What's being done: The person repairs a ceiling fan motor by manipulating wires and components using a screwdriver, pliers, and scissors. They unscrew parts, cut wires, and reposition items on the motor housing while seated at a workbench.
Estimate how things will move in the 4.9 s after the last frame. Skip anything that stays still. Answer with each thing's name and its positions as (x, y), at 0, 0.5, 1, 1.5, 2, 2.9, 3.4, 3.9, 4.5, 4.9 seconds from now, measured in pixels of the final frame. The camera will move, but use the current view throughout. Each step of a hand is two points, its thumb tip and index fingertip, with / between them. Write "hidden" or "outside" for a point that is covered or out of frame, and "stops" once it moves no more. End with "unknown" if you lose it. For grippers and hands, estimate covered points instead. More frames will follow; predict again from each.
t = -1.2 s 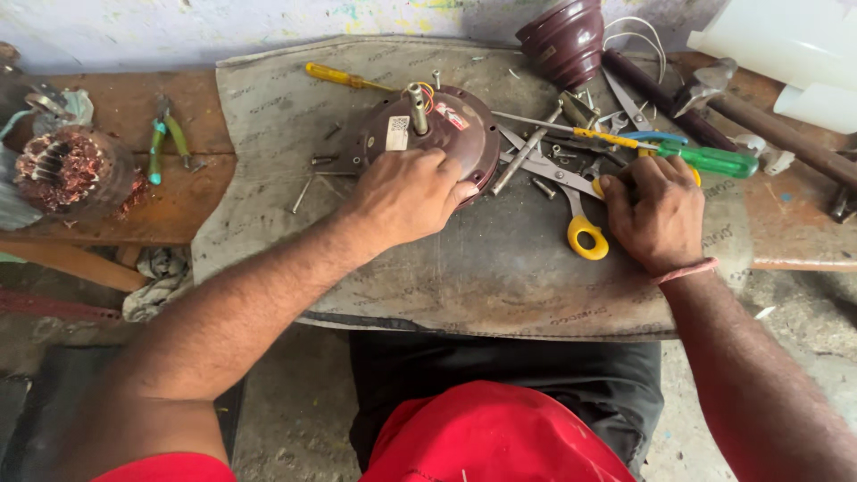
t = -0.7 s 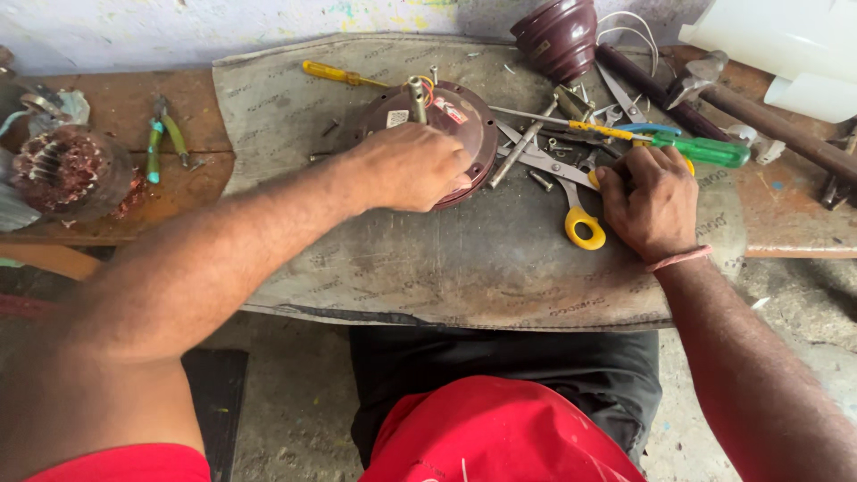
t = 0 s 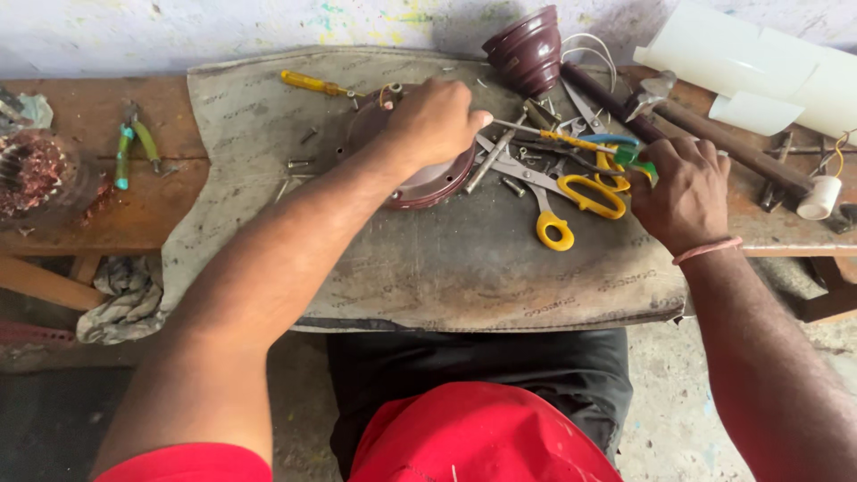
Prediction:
round maroon fan motor housing: (412, 147) (401, 148) (402, 147) (381, 152) (406, 150) (400, 158) (396, 163) (399, 167) stops
blue-handled long-nose pliers: (576, 149) (544, 151) (546, 148) (571, 96) (520, 139) (523, 115) (477, 127) (461, 126) (469, 133) (472, 143)
left hand: (491, 113)/(462, 116) (357, 142)/(331, 97) (361, 125)/(346, 115) (359, 221)/(359, 217) (350, 107)/(352, 105) (343, 123)/(338, 114) (361, 112)/(353, 112) (364, 115)/(360, 116) (361, 119)/(356, 115) (357, 119)/(348, 117)
right hand: (633, 171)/(642, 162) (568, 170)/(566, 156) (575, 164)/(568, 158) (611, 96)/(606, 109) (536, 193)/(532, 187) (564, 146)/(549, 125) (536, 156)/(508, 138) (531, 157)/(498, 133) (530, 161)/(514, 143) (520, 193)/(533, 147)

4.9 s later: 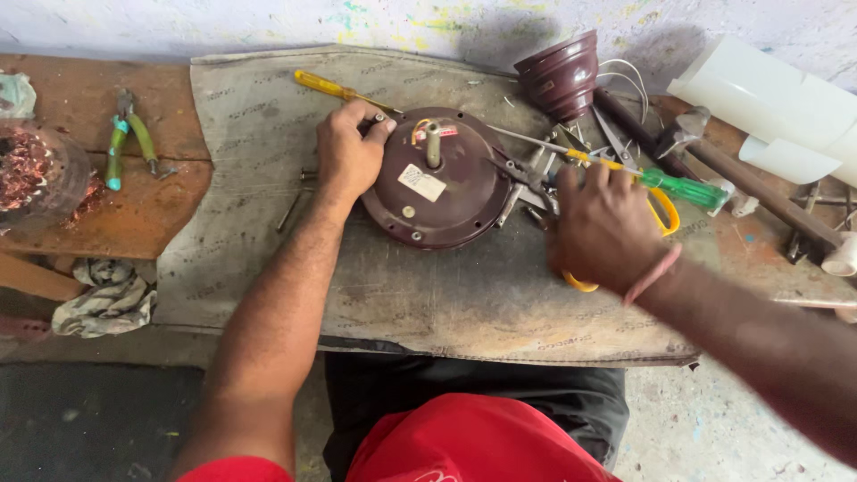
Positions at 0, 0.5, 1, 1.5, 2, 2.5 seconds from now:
blue-handled long-nose pliers: (538, 185) (547, 156) (518, 158) (531, 162) (543, 175) (541, 174)
right hand: (562, 225)/(582, 178) (573, 165)/(559, 124) (542, 146)/(523, 125) (551, 159)/(536, 129) (553, 198)/(567, 171) (564, 203)/(575, 177)

